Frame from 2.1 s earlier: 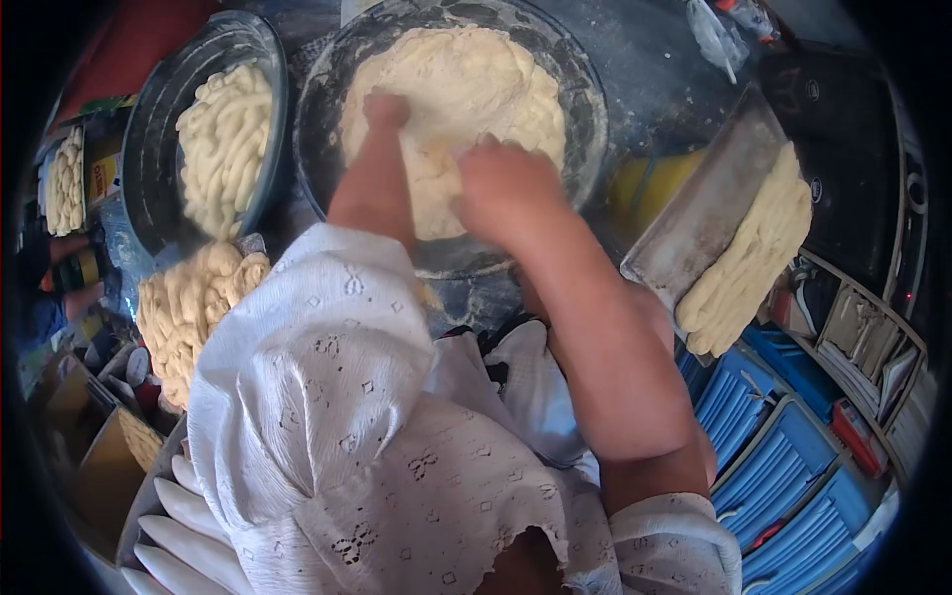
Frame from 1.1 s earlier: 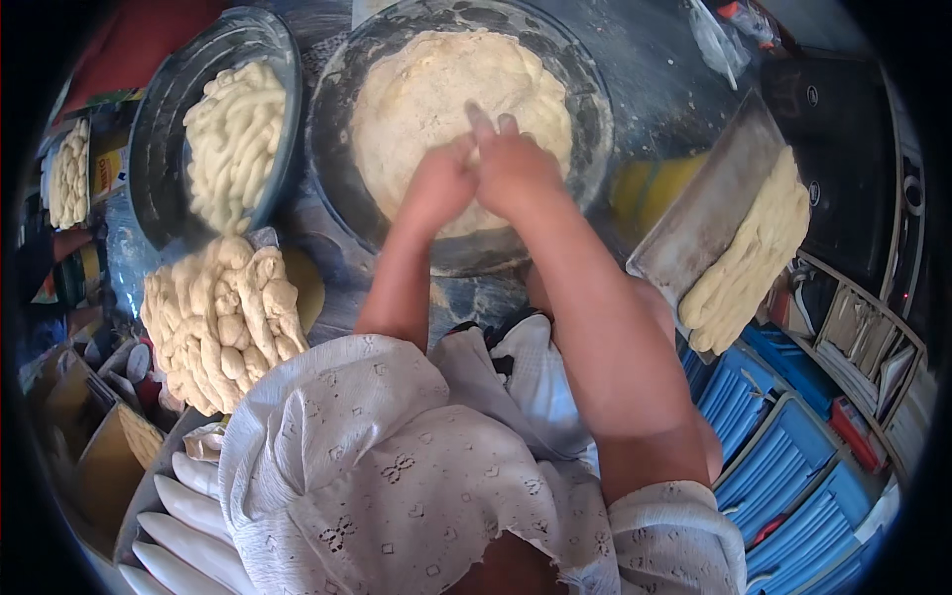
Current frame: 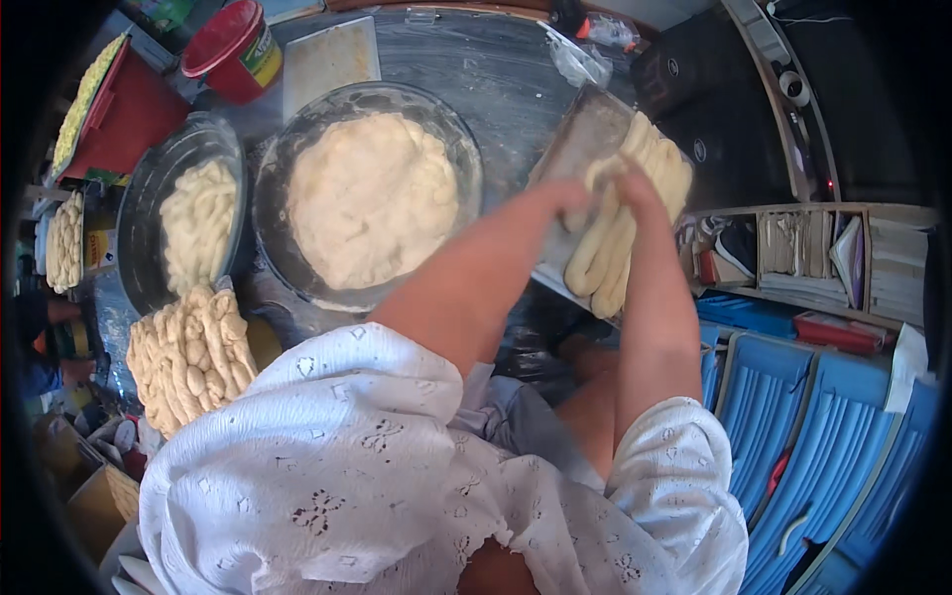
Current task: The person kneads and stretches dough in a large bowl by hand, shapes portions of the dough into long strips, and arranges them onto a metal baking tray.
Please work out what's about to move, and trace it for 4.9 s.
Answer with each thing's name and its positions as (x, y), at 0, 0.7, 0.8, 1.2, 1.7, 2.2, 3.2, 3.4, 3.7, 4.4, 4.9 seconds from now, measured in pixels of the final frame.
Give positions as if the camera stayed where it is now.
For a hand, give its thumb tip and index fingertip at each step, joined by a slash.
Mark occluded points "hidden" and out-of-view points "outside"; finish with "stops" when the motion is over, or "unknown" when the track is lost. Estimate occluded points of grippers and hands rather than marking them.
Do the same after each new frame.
large mass of dough: (373, 199) (373, 199) (373, 199) (357, 201) (357, 204) (368, 196) (363, 199) (380, 196) (331, 212) (354, 192) (370, 198)
left hand: (597, 205)/(587, 175) (597, 214)/(591, 213) (579, 190)/(573, 186) (329, 209)/(329, 210) (313, 222)/(311, 231) (294, 195)/(305, 192) (331, 208)/(323, 213) (334, 177)/(326, 190) (276, 201)/(270, 206) (330, 269)/(325, 269) (318, 200)/(309, 206)
right hand: (609, 172)/(616, 152) (602, 141)/(627, 125) (583, 109)/(619, 94) (380, 175)/(387, 147) (395, 171)/(403, 139) (410, 170)/(420, 139) (402, 171)/(417, 141) (419, 168)/(433, 137) (369, 180)/(376, 146) (395, 171)/(408, 138) (396, 170)/(408, 136)

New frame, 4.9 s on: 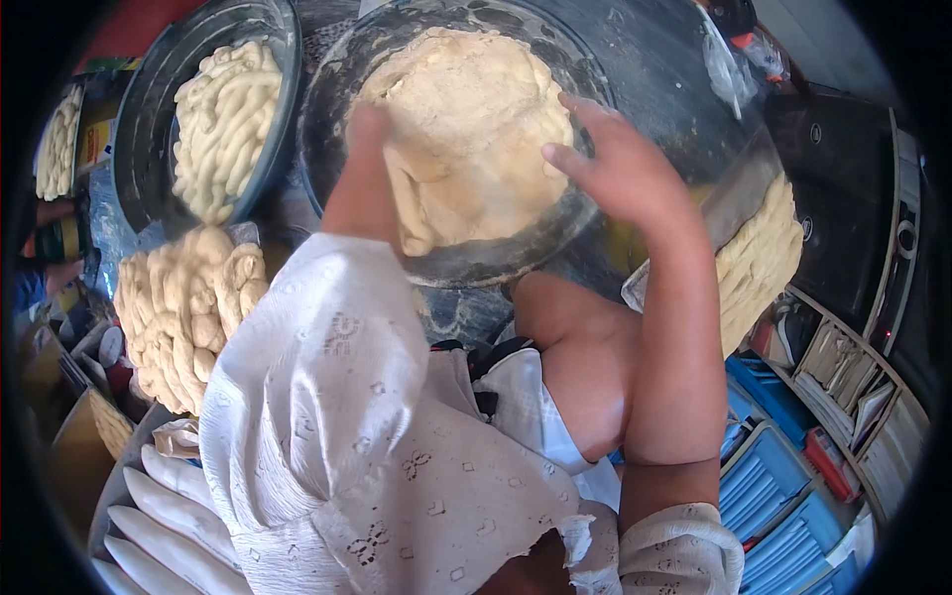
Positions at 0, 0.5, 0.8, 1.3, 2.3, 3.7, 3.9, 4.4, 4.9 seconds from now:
large mass of dough: (467, 137) (463, 149) (460, 140) (470, 146) (476, 150) (814, 382) stops
long dough strip: hidden hidden hidden hidden (458, 212) (710, 323) (753, 333) (751, 273) (727, 237)
left hand: (385, 108)/(371, 111) (388, 191)/(387, 191) (446, 134)/(430, 113) (454, 180)/(417, 152) (439, 241)/(429, 226) (778, 338)/(792, 251) (838, 390)/(844, 325) (773, 207)/(785, 211) (726, 155)/(745, 137)

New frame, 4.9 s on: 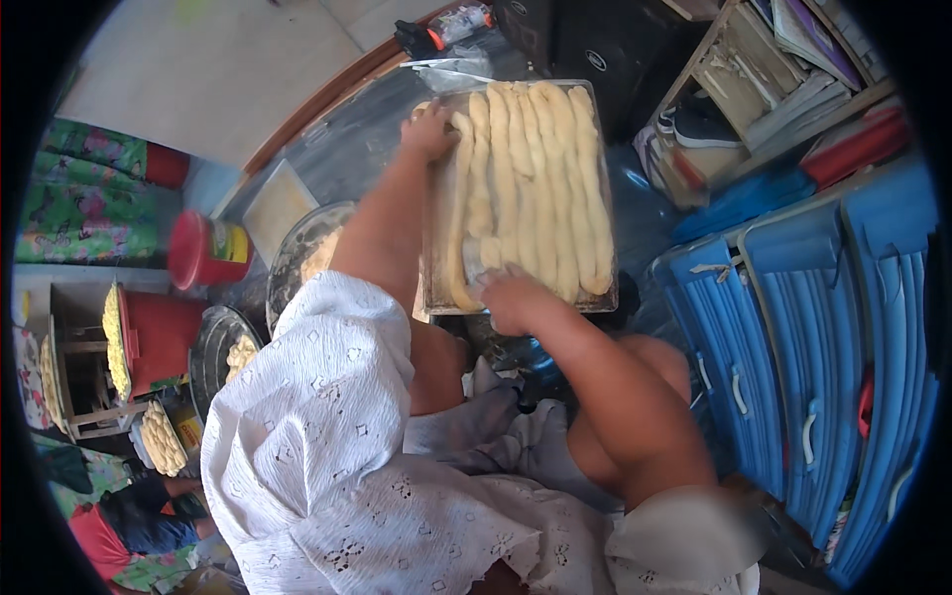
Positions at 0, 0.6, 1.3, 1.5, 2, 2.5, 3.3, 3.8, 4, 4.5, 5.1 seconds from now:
large mass of dough: (321, 256) (321, 256) (321, 256) (321, 256) (321, 256) (321, 256) (321, 256) (271, 336) (280, 331) (280, 333) (306, 319)
left hand: (454, 136)/(449, 109) (452, 110)/(440, 103) (441, 110)/(430, 101) (428, 138)/(423, 131) (448, 161)/(432, 154) (454, 117)/(448, 119) (347, 374)/(360, 374) (362, 318)/(361, 313) (370, 312)/(360, 308) (363, 318)/(354, 316) (364, 265)/(346, 262)
right hand: (500, 315)/(480, 297) (490, 329)/(466, 302) (492, 324)/(470, 302) (495, 313)/(473, 288) (517, 274)/(497, 234) (521, 278)/(506, 239) (341, 289)/(330, 256) (317, 336)/(317, 314) (288, 293)/(290, 262) (292, 287)/(296, 257) (308, 274)/(316, 244)

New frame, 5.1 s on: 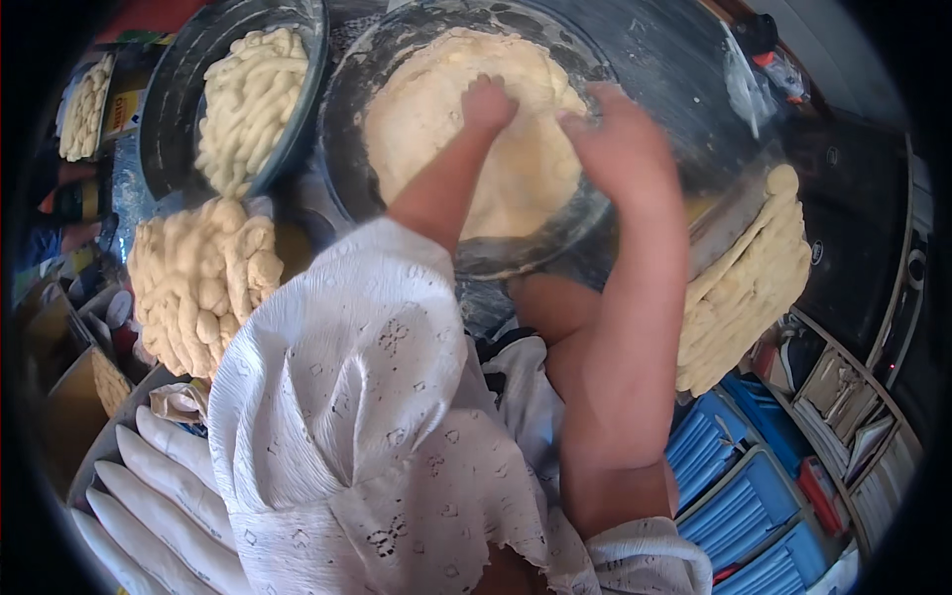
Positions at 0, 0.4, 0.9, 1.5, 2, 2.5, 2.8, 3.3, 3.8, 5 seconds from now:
large mass of dough: (473, 134) (482, 117) (463, 106) (494, 106) (506, 107) (506, 107) (508, 110) (510, 102) (499, 115) (502, 117)
left hand: (513, 103)/(497, 78) (535, 84)/(519, 82) (496, 55)/(496, 62) (529, 73)/(523, 48) (502, 75)/(514, 60) (496, 87)/(501, 67) (488, 81)/(486, 77) (463, 67)/(455, 70) (549, 13)/outside (497, 73)/(496, 67)
right hand: (571, 114)/(600, 92) (550, 139)/(571, 129) (514, 142)/(536, 123) (538, 145)/(560, 124) (544, 143)/(561, 129) (539, 138)/(555, 121) (539, 137)/(561, 105) (536, 130)/(561, 106) (534, 129)/(557, 106) (584, 131)/(608, 112)

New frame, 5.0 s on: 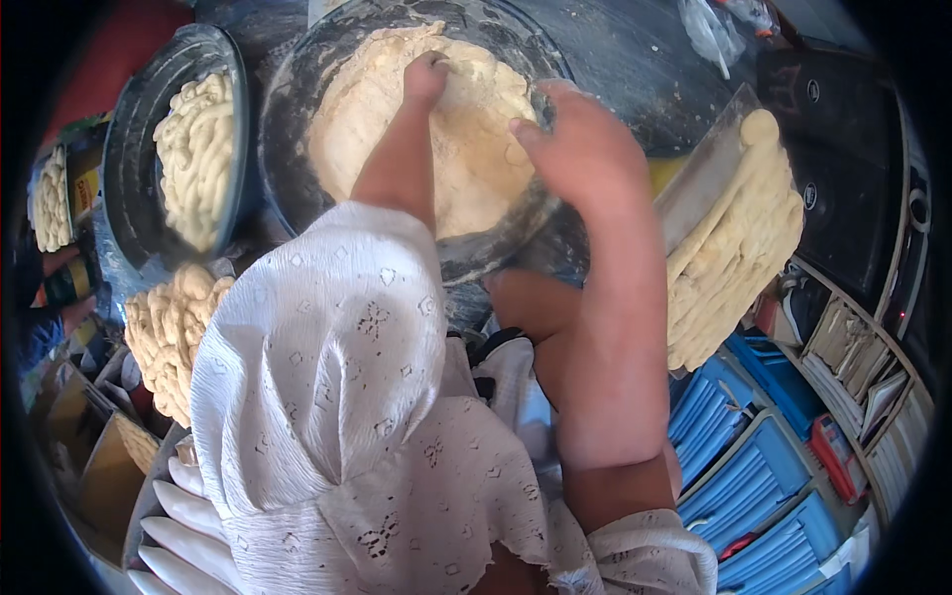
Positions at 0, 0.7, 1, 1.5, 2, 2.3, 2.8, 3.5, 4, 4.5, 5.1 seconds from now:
large mass of dough: (431, 129) (431, 137) (421, 127) (429, 136) (427, 127) (428, 133) (422, 134) (411, 136) (412, 138) (415, 140) (404, 145)
left hand: (447, 64)/(445, 58) (418, 83)/(408, 82) (464, 76)/(438, 55) (400, 95)/(392, 96) (471, 65)/(449, 42) (420, 74)/(416, 57) (404, 146)/(398, 135) (498, 103)/(501, 92) (446, 64)/(445, 45) (486, 215)/(476, 179) (361, 165)/(346, 147)

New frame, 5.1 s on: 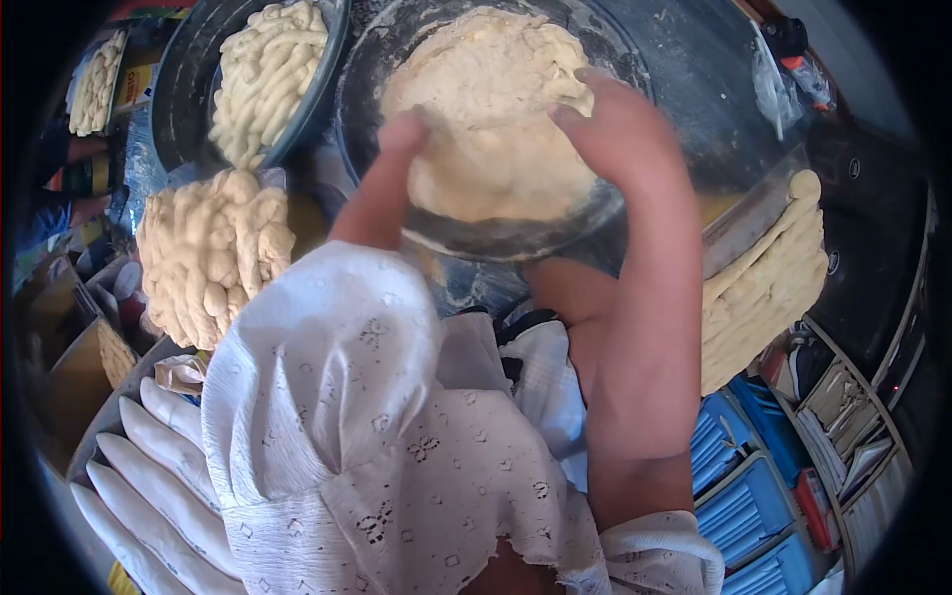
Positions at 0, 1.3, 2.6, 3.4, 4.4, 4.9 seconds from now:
dough strip with thick end: hidden (436, 149) (405, 173) (492, 149) (469, 152) (436, 176)
left hand: (431, 127)/(420, 106) (432, 124)/(447, 126) (404, 180)/(408, 166) (489, 202)/(479, 186) (473, 161)/(476, 152) (348, 165)/(362, 154)
right hand: (563, 108)/(591, 75) (488, 112)/(517, 73) (546, 87)/(552, 73) (481, 115)/(501, 130) (478, 183)/(489, 166) (529, 163)/(537, 166)

